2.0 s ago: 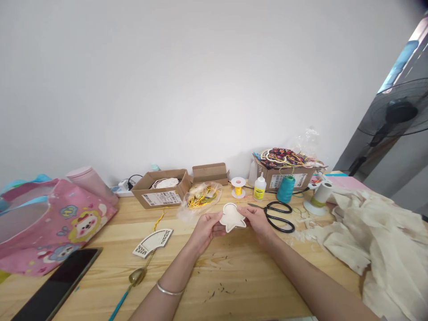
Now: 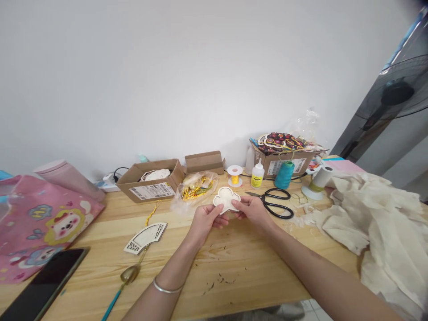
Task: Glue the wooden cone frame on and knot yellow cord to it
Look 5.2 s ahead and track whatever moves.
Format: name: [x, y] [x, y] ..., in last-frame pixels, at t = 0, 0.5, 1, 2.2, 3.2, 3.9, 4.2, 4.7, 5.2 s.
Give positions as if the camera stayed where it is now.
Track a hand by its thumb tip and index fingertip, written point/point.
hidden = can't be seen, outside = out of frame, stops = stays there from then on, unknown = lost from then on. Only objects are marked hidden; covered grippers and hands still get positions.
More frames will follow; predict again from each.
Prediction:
wooden ice-cream-cone frame with cream fabric: [227, 200] [225, 197] [223, 196] [227, 205] [227, 207] [228, 205] [229, 205] [229, 205] [227, 208]
left hand: [224, 204]/[226, 214] [225, 209]/[226, 212] [226, 209]/[227, 209] [220, 204]/[222, 197] [222, 212]/[228, 204] [221, 209]/[224, 201] stops
right hand: [232, 201]/[231, 205] [231, 207]/[229, 198] [232, 204]/[229, 200] [234, 200]/[231, 196] [232, 211]/[226, 205] [233, 207]/[230, 201] [234, 204]/[232, 202] [234, 205]/[232, 202] [233, 204]/[228, 199]

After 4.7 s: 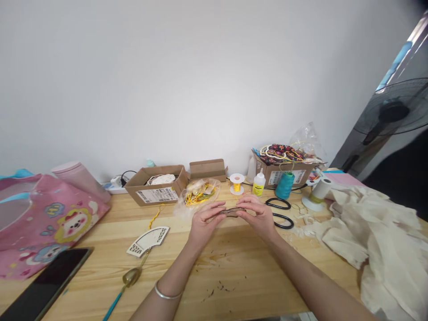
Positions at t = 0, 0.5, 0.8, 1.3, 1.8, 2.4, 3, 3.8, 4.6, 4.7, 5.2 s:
wooden ice-cream-cone frame with cream fabric: [232, 211] [230, 215] [224, 214] [221, 215] [227, 203] [230, 203] [230, 204] [246, 194] [229, 212] [229, 213] [277, 190]
left hand: [224, 215]/[227, 207] [224, 212]/[225, 207] [218, 208]/[219, 203] [214, 206]/[217, 202] [222, 211]/[226, 206] [227, 215]/[228, 206] [227, 215]/[229, 209] [212, 204]/[212, 194] [222, 209]/[224, 208] [222, 209]/[224, 210] [221, 209]/[221, 213]
right hand: [237, 212]/[235, 208] [235, 211]/[231, 206] [234, 210]/[231, 210] [232, 216]/[230, 219] [235, 211]/[234, 208] [234, 214]/[232, 207] [234, 216]/[233, 207] [251, 204]/[236, 200] [235, 221]/[222, 219] [234, 222]/[221, 220] [274, 205]/[256, 184]

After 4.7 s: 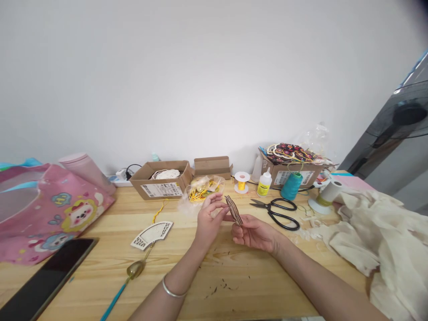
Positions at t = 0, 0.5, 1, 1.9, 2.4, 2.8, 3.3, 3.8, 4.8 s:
wooden ice-cream-cone frame with cream fabric: [234, 211] [287, 190] [250, 197] [232, 215] [232, 219] stops
left hand: [228, 207]/[230, 207] [226, 207]/[226, 211] [237, 220]/[234, 220] [227, 208]/[233, 206] [227, 207]/[235, 207] [227, 206]/[233, 207] [226, 205]/[232, 207] [226, 205]/[233, 206] [224, 202]/[229, 203]
right hand: [239, 220]/[226, 218] [284, 206]/[264, 184] [257, 203]/[255, 204] [241, 209]/[237, 209] [239, 210]/[237, 210] [236, 211]/[234, 214] stops

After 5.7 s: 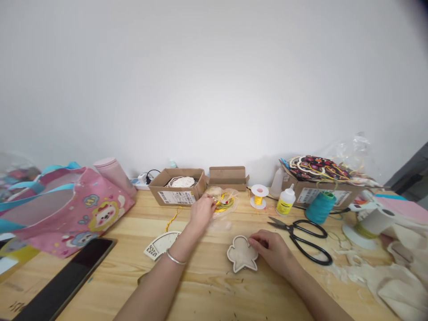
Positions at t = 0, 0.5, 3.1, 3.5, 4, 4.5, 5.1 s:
wooden ice-cream-cone frame with cream fabric: [242, 253] [242, 255] [242, 255] [242, 255] [244, 257] [248, 238] [241, 231]
length of yellow cord: hidden [212, 180] outside [279, 313] [284, 309] [283, 305] [280, 304]
left hand: [215, 205]/[215, 209] [206, 178]/[208, 182] [238, 241]/[241, 245] outside [247, 270]/[255, 236] [253, 252]/[259, 224] [240, 224]/[238, 213]

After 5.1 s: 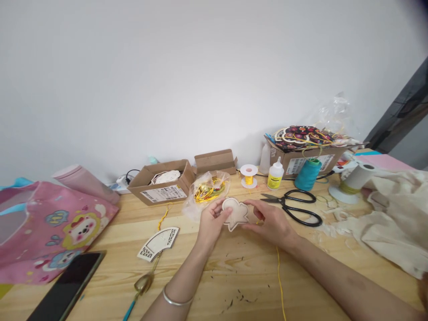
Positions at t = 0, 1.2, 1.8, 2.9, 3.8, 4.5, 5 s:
wooden ice-cream-cone frame with cream fabric: [235, 213] [213, 217] [214, 221] [234, 233] [239, 228] [235, 223] [229, 221]
length of yellow cord: [279, 272] [275, 274] [277, 272] [271, 279] hidden hidden hidden
left hand: [232, 207]/[229, 197] [227, 214]/[234, 208] [224, 208]/[226, 213] [248, 225]/[249, 233] [237, 214]/[240, 206] [236, 210]/[235, 204] [230, 210]/[229, 201]
right hand: [244, 222]/[243, 202] [254, 204]/[244, 205] [252, 208]/[246, 194] [244, 218]/[240, 214] [249, 217]/[250, 219] [250, 210]/[249, 205] [255, 204]/[253, 199]

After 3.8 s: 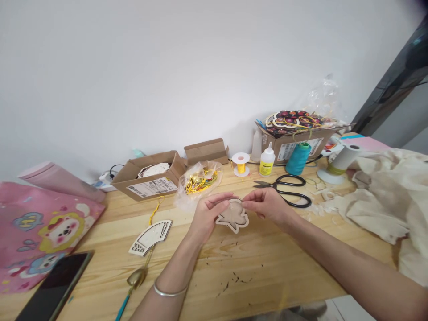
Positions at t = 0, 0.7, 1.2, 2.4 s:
wooden ice-cream-cone frame with cream fabric: [232, 215] [227, 211] [222, 210] [223, 208]
left hand: [229, 201]/[232, 194] [228, 198]/[227, 192] [222, 198]/[222, 190] [224, 196]/[223, 188]
right hand: [241, 204]/[242, 206] [242, 197]/[242, 193] [247, 191]/[245, 187] [241, 198]/[238, 196]

